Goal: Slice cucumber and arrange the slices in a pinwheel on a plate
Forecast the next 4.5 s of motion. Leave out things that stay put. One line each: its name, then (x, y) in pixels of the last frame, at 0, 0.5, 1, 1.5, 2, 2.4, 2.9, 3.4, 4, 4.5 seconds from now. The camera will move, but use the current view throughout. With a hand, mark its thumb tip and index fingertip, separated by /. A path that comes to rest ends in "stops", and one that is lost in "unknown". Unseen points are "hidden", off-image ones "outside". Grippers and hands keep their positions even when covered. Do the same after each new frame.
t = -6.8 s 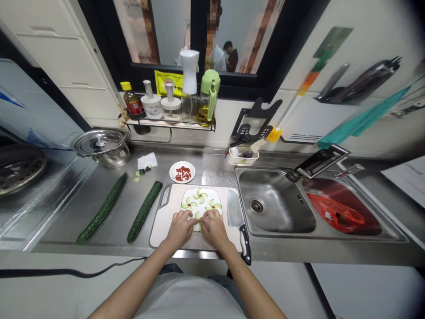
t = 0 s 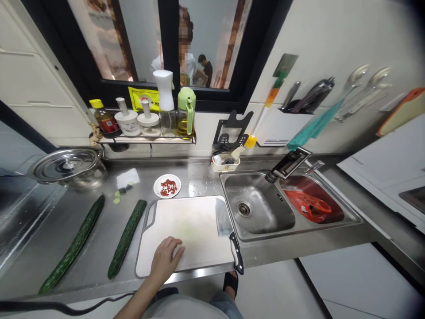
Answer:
empty white square plate: hidden hidden (332, 283) (259, 220) (223, 205) (206, 194) (199, 186) (198, 185) stops
left hand: (182, 247)/(181, 244) (181, 247)/(181, 244) (182, 248)/(180, 244) (183, 246)/(181, 244) (194, 213)/(194, 213) (192, 203)/(190, 202) (188, 195)/(186, 194) stops

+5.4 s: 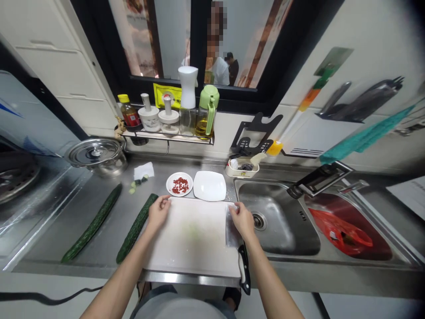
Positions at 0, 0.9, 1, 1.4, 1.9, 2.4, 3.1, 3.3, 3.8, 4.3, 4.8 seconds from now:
cucumber with a cut end: (137, 228) (139, 220) (140, 219) (159, 231) (166, 235) stops
black-handled cleaver: (238, 243) (236, 239) (236, 239) (238, 242) (236, 239) (212, 235) (201, 230) (201, 230) (203, 239) stops
left hand: (170, 201)/(170, 197) (148, 213)/(146, 203) (151, 215)/(149, 204) (168, 230)/(172, 216) (174, 236)/(180, 222) (186, 234)/(186, 219) (189, 228)/(194, 221) stops
right hand: (231, 207)/(234, 205) (237, 241)/(241, 243) (237, 241)/(242, 244) (237, 242)/(243, 245) (236, 241)/(236, 241) (215, 238)/(213, 239) (207, 239)/(205, 239) (205, 240)/(204, 239) (209, 249)/(206, 247) stops

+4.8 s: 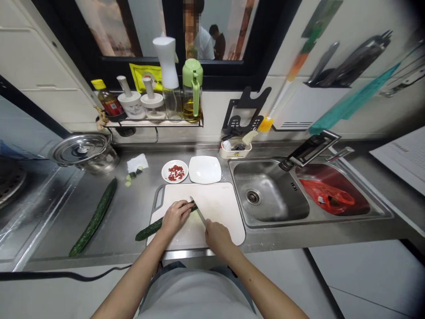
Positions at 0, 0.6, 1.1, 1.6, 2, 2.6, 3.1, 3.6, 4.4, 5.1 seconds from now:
black-handled cleaver: (203, 219) (201, 213) (199, 210) (200, 214) (198, 212) (200, 214) (196, 207) (203, 218) (200, 213) (205, 221)
right hand: (210, 227)/(207, 226) (207, 222)/(204, 221) (204, 218)/(202, 218) (206, 222)/(204, 221) (204, 218)/(202, 218) (206, 221)/(203, 221) (203, 215)/(199, 214) (210, 226)/(207, 225) (207, 220)/(204, 219) (211, 229)/(208, 228)

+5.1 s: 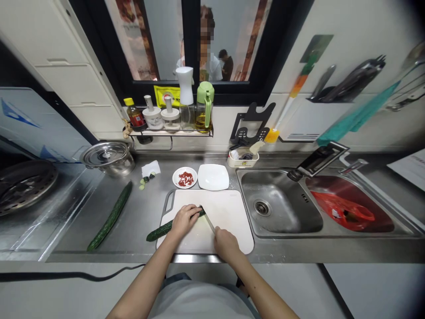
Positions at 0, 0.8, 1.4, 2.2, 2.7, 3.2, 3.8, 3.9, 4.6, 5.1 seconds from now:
black-handled cleaver: (212, 228) (208, 219) (218, 219) (224, 222) (225, 223) (223, 224) (229, 222) (229, 222) (229, 222) (229, 219)
round cucumber slice: hidden hidden hidden (205, 212) (203, 215) (192, 205) (182, 196) stops
right hand: (219, 236)/(216, 234) (215, 226)/(212, 224) (222, 225)/(222, 225) (231, 226)/(225, 215) (230, 225)/(223, 215) (231, 227)/(225, 217) (236, 228)/(232, 218) (236, 228)/(231, 218) (237, 228)/(232, 218) (232, 221)/(228, 218)

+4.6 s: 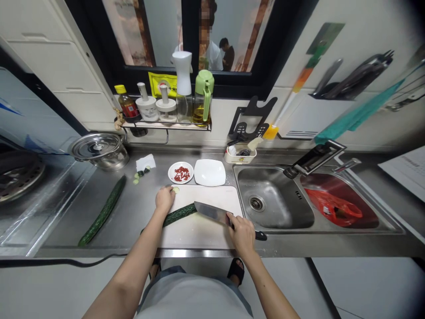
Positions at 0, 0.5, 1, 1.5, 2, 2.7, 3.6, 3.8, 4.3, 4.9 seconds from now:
black-handled cleaver: (224, 218) (224, 215) (209, 213) (206, 213) (205, 214) (209, 224) stops
left hand: (173, 191)/(173, 189) (173, 191)/(173, 188) (192, 208)/(195, 204) stops
right hand: (232, 224)/(227, 214) (227, 217)/(224, 214) (212, 218)/(212, 217) (211, 219)/(209, 220) (211, 221)/(209, 221) (215, 230)/(212, 230) (216, 233)/(212, 232) (215, 231)/(211, 230) stops

